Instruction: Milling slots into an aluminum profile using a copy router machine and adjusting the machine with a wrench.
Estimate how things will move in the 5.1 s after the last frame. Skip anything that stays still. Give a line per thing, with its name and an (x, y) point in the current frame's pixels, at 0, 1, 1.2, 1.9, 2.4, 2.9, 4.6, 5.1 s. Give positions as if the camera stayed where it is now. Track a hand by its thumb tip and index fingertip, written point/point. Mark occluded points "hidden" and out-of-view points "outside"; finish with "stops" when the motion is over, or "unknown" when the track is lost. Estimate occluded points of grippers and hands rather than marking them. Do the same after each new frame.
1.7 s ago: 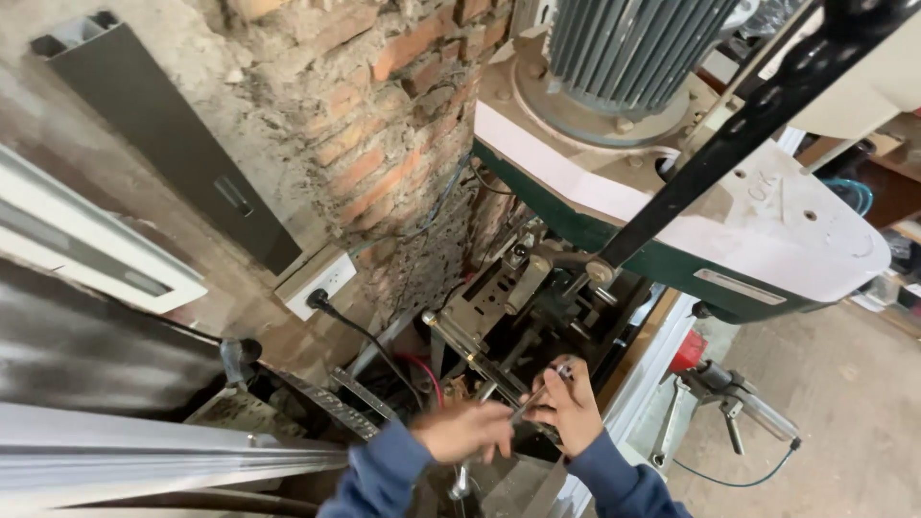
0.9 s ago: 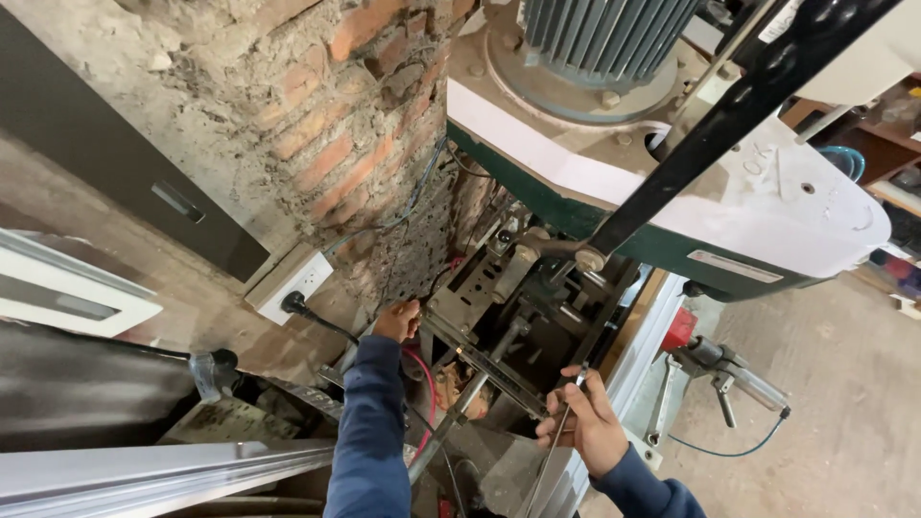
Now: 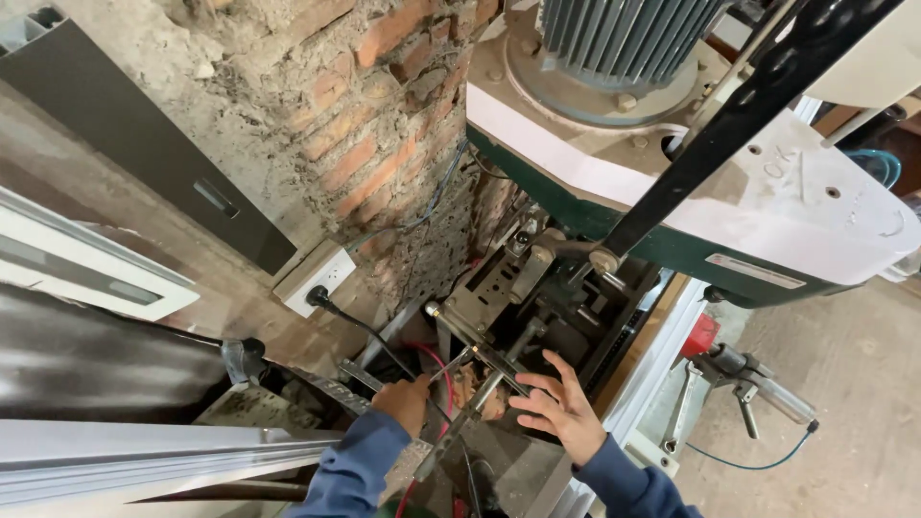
silver ratchet wrench: (437, 376) (450, 389) (451, 389) (451, 384) (487, 438) (670, 503) hidden hidden
silver combination spanner: (681, 407) (681, 407) (681, 407) (702, 425) (717, 436) (728, 517) hidden hidden
left hand: (423, 394)/(422, 386) (430, 423)/(436, 395) (437, 417)/(441, 394) (449, 406)/(440, 397) (488, 487)/(477, 472) outside unknown
right hand: (537, 391)/(545, 353) (562, 401)/(557, 368) (568, 397)/(562, 367) (664, 414)/(648, 404) (722, 420)/(702, 413) outside outside unknown

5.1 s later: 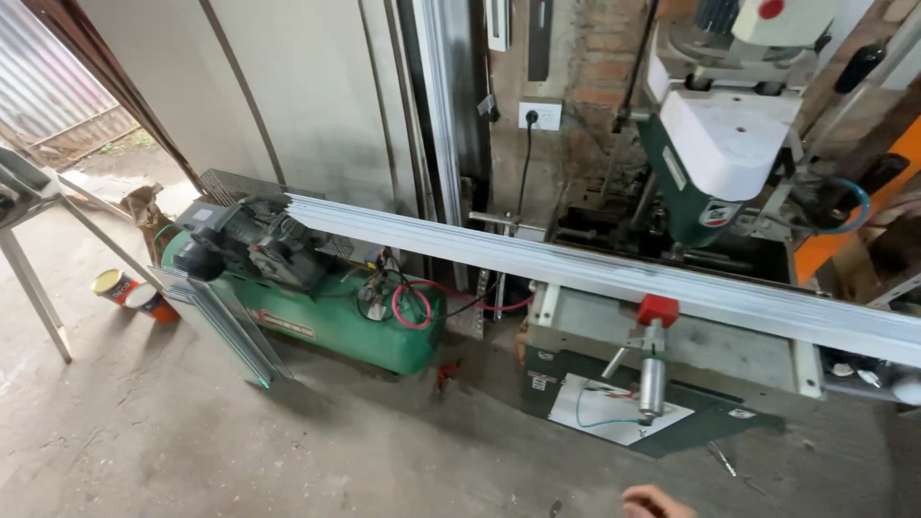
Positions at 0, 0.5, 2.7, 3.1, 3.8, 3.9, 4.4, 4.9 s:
long black plunge lever: (638, 60) (638, 60) hidden hidden (663, 82) (664, 85) (663, 99) (663, 103)
white and green router head with motor: (724, 129) (724, 129) (703, 124) (701, 129) (765, 53) (762, 56) (752, 67) (749, 72)
black guide handle with blue air hose: hidden hidden (788, 207) (783, 210) (774, 228) stops

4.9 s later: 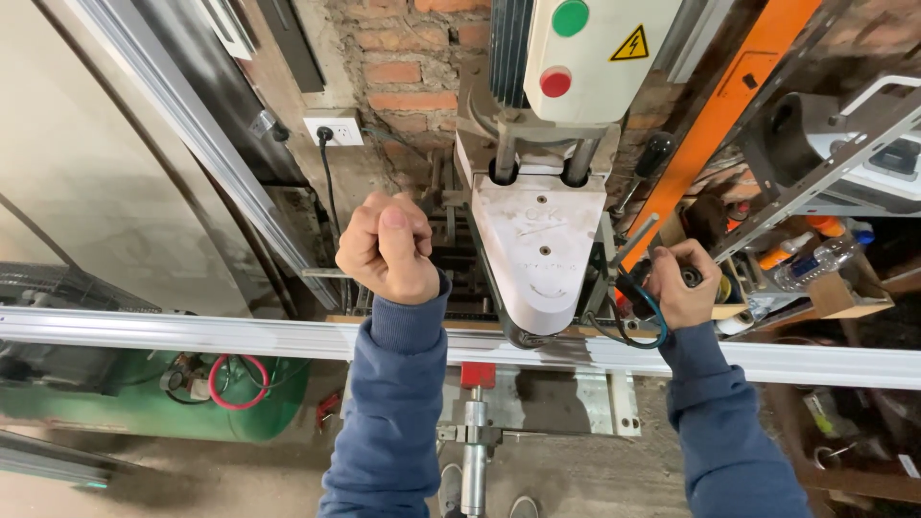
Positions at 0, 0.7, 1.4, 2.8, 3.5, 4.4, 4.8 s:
long black plunge lever: (391, 237) (397, 246) (396, 247) (395, 259) (396, 258) (351, 181) (302, 173)
white and green router head with motor: (544, 235) (543, 233) (542, 232) (538, 232) (538, 236) (524, 235) (487, 232)
black guide handle with blue air hose: (689, 276) (690, 275) (687, 271) (678, 269) (678, 274) (673, 274) (640, 274)
left hand: (389, 208)/(409, 230) (389, 227)/(409, 246) (392, 225)/(409, 244) (394, 241)/(406, 259) (398, 242)/(411, 258) (363, 138)/(372, 167) (299, 116)/(318, 146)
right hand: (660, 248)/(662, 266) (660, 250)/(663, 267) (658, 247)/(661, 265) (651, 249)/(654, 264) (651, 250)/(653, 266) (645, 248)/(650, 265) (612, 242)/(614, 258)

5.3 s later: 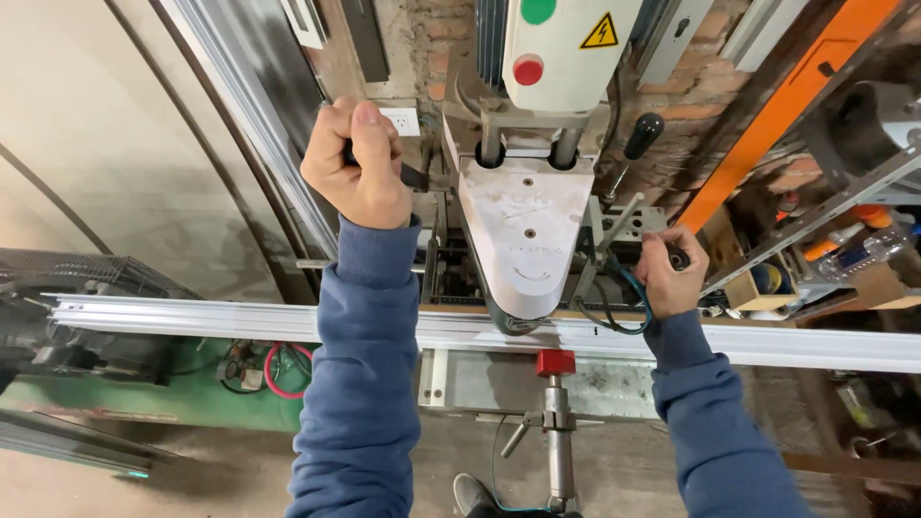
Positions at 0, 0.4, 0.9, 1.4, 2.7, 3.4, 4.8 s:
long black plunge lever: (363, 158) (368, 161) (373, 204) (384, 215) (391, 226) (393, 222) (393, 215)
left hand: (363, 107)/(373, 144) (372, 114)/(382, 146) (372, 174)/(381, 198) (380, 196)/(390, 215) (396, 218)/(398, 237) (400, 209)/(401, 229) (396, 201)/(399, 220)

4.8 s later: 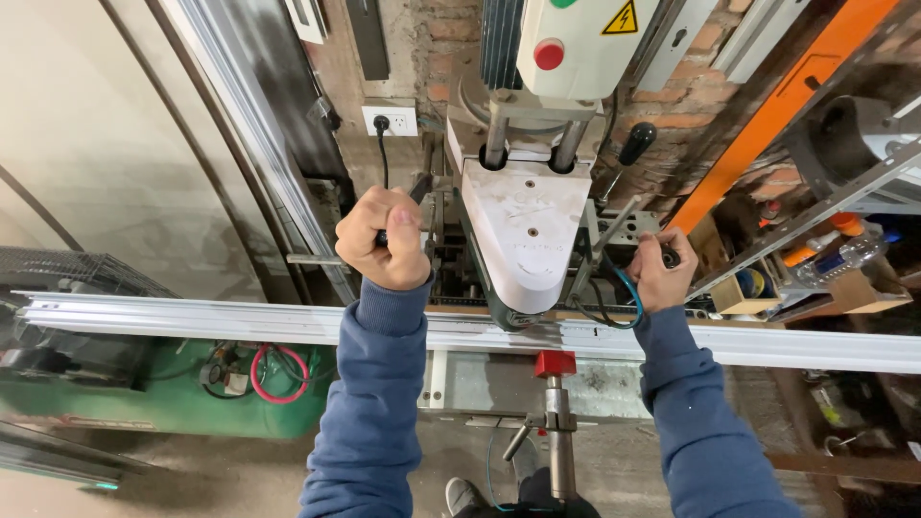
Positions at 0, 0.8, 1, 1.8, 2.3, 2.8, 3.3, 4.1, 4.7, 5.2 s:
long black plunge lever: (396, 220) (391, 198) (389, 202) (388, 210) (391, 214) (389, 215) (395, 219) (397, 223) stops
left hand: (399, 206)/(402, 225) (396, 171)/(400, 195) (394, 173)/(399, 196) (389, 201)/(391, 223) (396, 209)/(395, 231) (398, 208)/(395, 231) (395, 207)/(397, 229) (395, 212)/(398, 235) stops

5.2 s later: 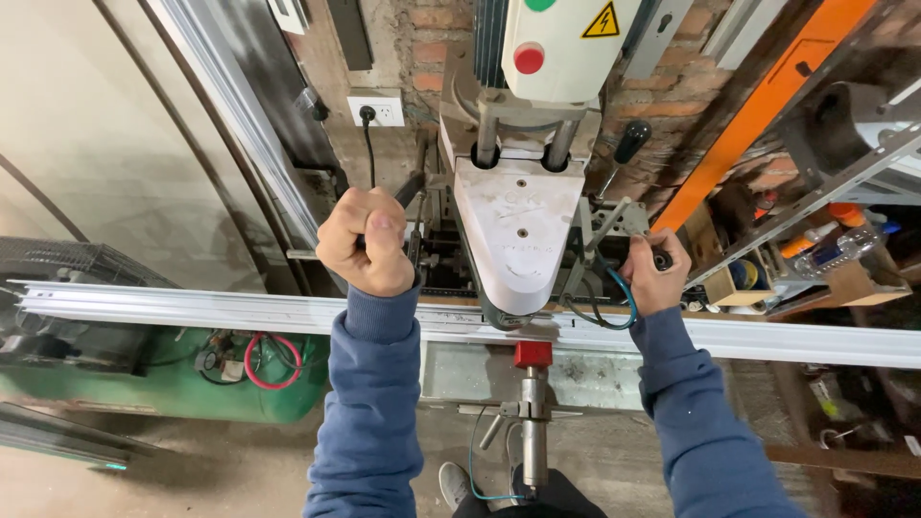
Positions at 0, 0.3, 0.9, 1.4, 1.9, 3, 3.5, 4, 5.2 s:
long black plunge lever: (381, 219) (381, 219) (386, 222) (387, 223) (392, 222) (397, 220) (398, 221) (402, 224) (407, 226)
white and green router head with motor: (521, 217) (521, 217) (525, 219) (525, 221) (529, 221) (534, 220) (535, 220) (539, 223) (543, 224)
black guide handle with blue air hose: (661, 260) (659, 259) (663, 262) (664, 263) (666, 262) (671, 261) (675, 262) (679, 264) (684, 265)
left hand: (378, 209)/(384, 230) (378, 211)/(383, 231) (382, 212)/(386, 233) (383, 216)/(388, 235) (386, 215)/(391, 235) (390, 214)/(395, 234) (398, 215)/(400, 236) (402, 217)/(404, 236) (409, 221)/(412, 239)
right hand: (637, 237)/(640, 252) (637, 237)/(639, 253) (639, 239)/(642, 254) (640, 240)/(643, 258) (643, 240)/(643, 255) (647, 240)/(647, 253) (651, 242)/(653, 259) (654, 243)/(656, 257) (659, 243)/(663, 258)

